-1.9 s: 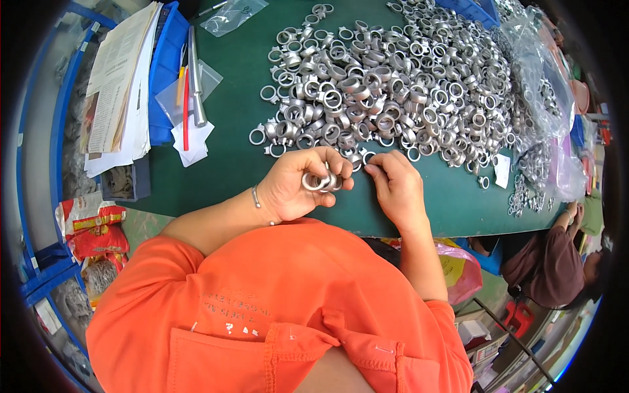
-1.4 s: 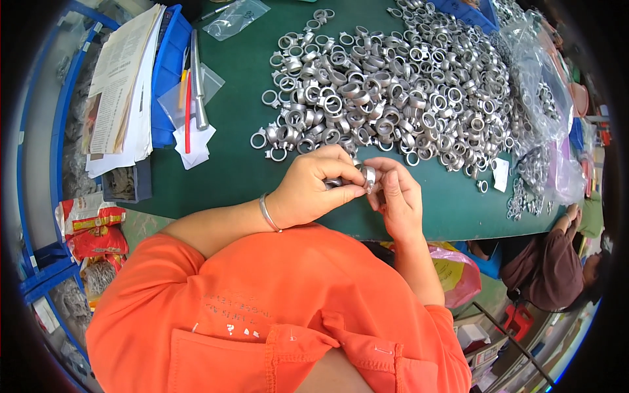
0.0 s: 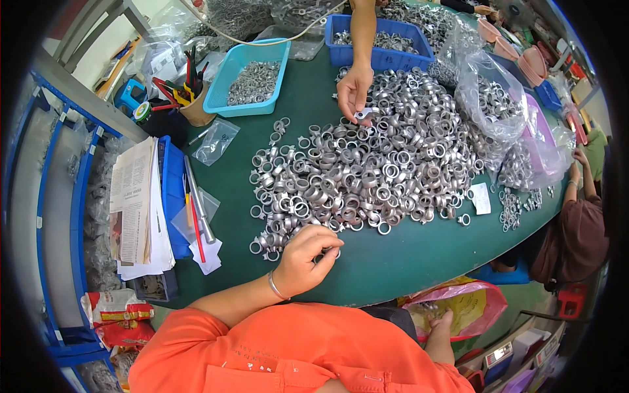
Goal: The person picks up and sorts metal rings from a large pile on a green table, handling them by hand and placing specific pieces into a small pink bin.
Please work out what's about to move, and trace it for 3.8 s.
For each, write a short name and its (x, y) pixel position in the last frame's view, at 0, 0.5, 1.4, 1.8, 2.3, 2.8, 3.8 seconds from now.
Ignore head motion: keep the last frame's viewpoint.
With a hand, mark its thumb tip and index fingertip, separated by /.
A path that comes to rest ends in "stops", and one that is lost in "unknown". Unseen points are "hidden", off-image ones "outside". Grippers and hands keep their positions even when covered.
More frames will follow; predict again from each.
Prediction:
silver metal bracket with a hole: (364, 114) (364, 114) (334, 207) (324, 227) (319, 229) (316, 230) (321, 229)
left hand: (335, 249)/(338, 243) (334, 248)/(339, 243) (335, 220)/(331, 199) (331, 225)/(335, 212) stops
right hand: (449, 304)/(443, 303) (480, 209)/(489, 194) (363, 214)/(368, 205) (349, 235)/(355, 226) (340, 243)/(351, 230) (335, 250)/(349, 234) (337, 249)/(354, 230)

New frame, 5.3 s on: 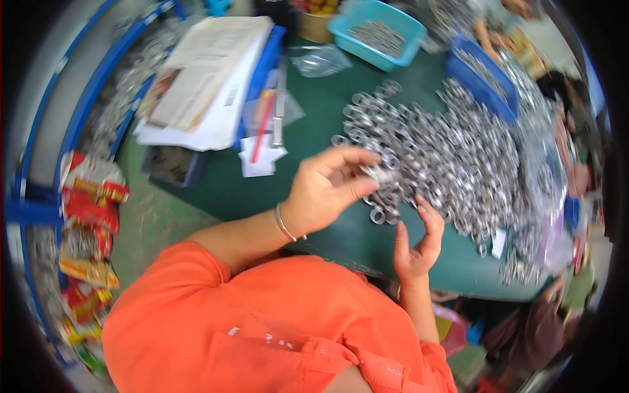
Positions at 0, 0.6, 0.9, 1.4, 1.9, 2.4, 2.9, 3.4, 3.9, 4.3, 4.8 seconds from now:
silver metal bracket with a hole: (381, 176) (164, 177) (192, 180) (177, 68) hidden hidden hidden hidden hidden hidden hidden
silver metal ring: hidden hidden hidden hidden hidden (403, 218) (393, 227) (393, 225) (404, 230) (402, 238) (370, 229)
left hand: (369, 183)/(373, 156) (157, 178)/(158, 178) (185, 179)/(186, 180) (159, 76)/(169, 74) (150, 113)/(149, 114) (102, 159)/(101, 151) (357, 243)/(366, 225) (389, 227)/(394, 212) (394, 236)/(396, 230) (388, 241)/(393, 237) (379, 213)/(381, 225)
right hand: (402, 222)/(420, 207) (405, 215)/(412, 199) (410, 212)/(418, 196) (396, 213)/(402, 196) (403, 218)/(411, 199) (421, 219)/(421, 207) (400, 231)/(401, 226) (393, 236)/(396, 231) (399, 240)/(405, 238) (414, 236)/(400, 227) (405, 239)/(411, 232)

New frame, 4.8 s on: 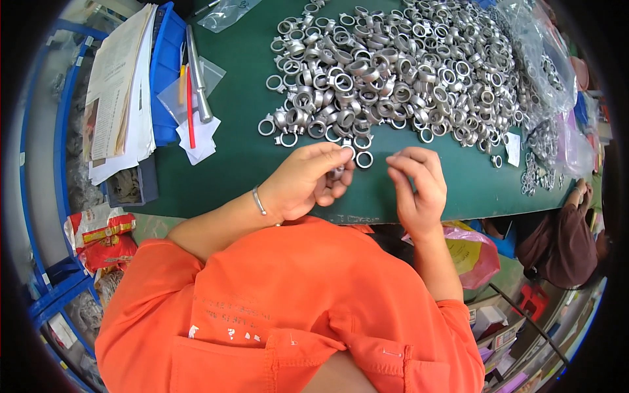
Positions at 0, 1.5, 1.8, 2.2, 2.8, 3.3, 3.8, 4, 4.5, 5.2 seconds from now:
silver metal ring: (337, 172) (336, 177) (328, 167) (331, 166) (323, 192) (326, 175) (318, 197) (317, 168) (325, 177) (324, 171)
silver metal ring: (364, 159) (356, 183) (350, 169) (355, 172) hidden hidden hidden hidden hidden hidden
silver metal ring: (363, 140) (363, 140) (363, 140) (363, 140) (367, 154) (366, 167) (323, 194) (318, 191) hidden hidden
silver metal ring: hidden (362, 131) (362, 131) (362, 131) (362, 131) (362, 131) (362, 131) (366, 140) (366, 169) (336, 194)
left hand: (342, 148)/(352, 162) (352, 182)/(360, 176) (348, 171)/(348, 162) (349, 173)/(351, 163) (342, 168)/(348, 171) (354, 181)/(356, 172) (338, 159)/(345, 171) (342, 165)/(342, 168) (354, 185)/(355, 176) (344, 169)/(354, 171)
right hand: (389, 169)/(393, 160) (374, 195)/(374, 187) (368, 166)/(369, 156) (357, 185)/(363, 171) (370, 167)/(372, 160) (378, 167)/(369, 155) (369, 157)/(364, 148) (371, 151)/(372, 142) (376, 172)/(374, 157) (371, 160)/(362, 149)

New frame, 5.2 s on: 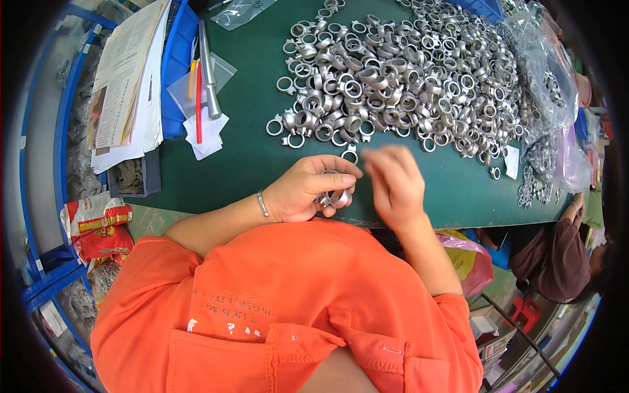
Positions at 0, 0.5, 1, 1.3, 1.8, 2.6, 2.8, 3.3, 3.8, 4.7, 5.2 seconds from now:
silver metal ring: (329, 175) (332, 171) (332, 173) (334, 178) (296, 167) (328, 177) (326, 175) (313, 181) (327, 175) (316, 189) (324, 169)
silver metal ring: (367, 128) (372, 170) (368, 174) (369, 178) (309, 169) hidden hidden hidden hidden hidden hidden
silver metal ring: hidden hidden hidden hidden (353, 128) (367, 176) (365, 179) hidden hidden hidden hidden
silver metal ring: hidden hidden hidden hidden hidden hidden (349, 139) (348, 143) (364, 170) hidden hidden
silver metal ring: hidden hidden hidden hidden hidden hidden hidden hidden (346, 132) (351, 138) (359, 160)
left hand: (348, 174)/(357, 177) (357, 178)/(356, 174) (360, 186)/(357, 180) (359, 186)/(359, 179) (314, 139)/(325, 141) (355, 188)/(356, 181) (352, 180)/(354, 171) (331, 156)/(331, 152) (351, 183)/(356, 175) (336, 166)/(336, 166) (353, 176)/(353, 169)
right hand: (374, 167)/(367, 155) (373, 179)/(379, 176) (395, 177)/(390, 174) (382, 175)/(366, 164) (358, 133)/(360, 117) (380, 163)/(359, 173) (373, 177)/(364, 170) (350, 153)/(353, 142) (374, 166)/(372, 152) (357, 146)/(356, 140) (376, 162)/(369, 158)

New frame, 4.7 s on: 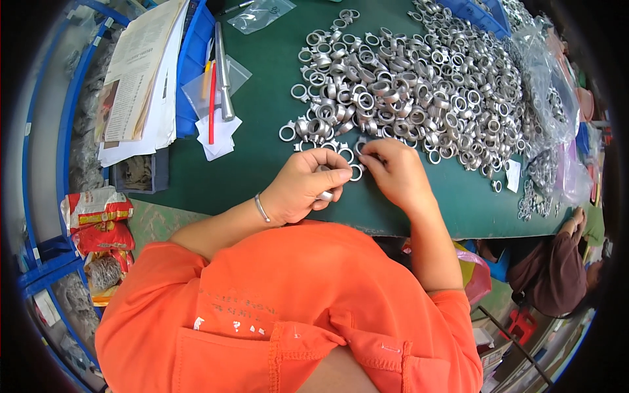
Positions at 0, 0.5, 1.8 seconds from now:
silver metal ring: (325, 196) (334, 176) (332, 188)
silver metal ring: (362, 147) (369, 169) (393, 192)
left hand: (346, 174)/(346, 173) (362, 185)/(363, 178) (357, 196)/(361, 190)
right hand: (367, 155)/(365, 150) (384, 171)/(378, 167) (372, 192)/(373, 178)

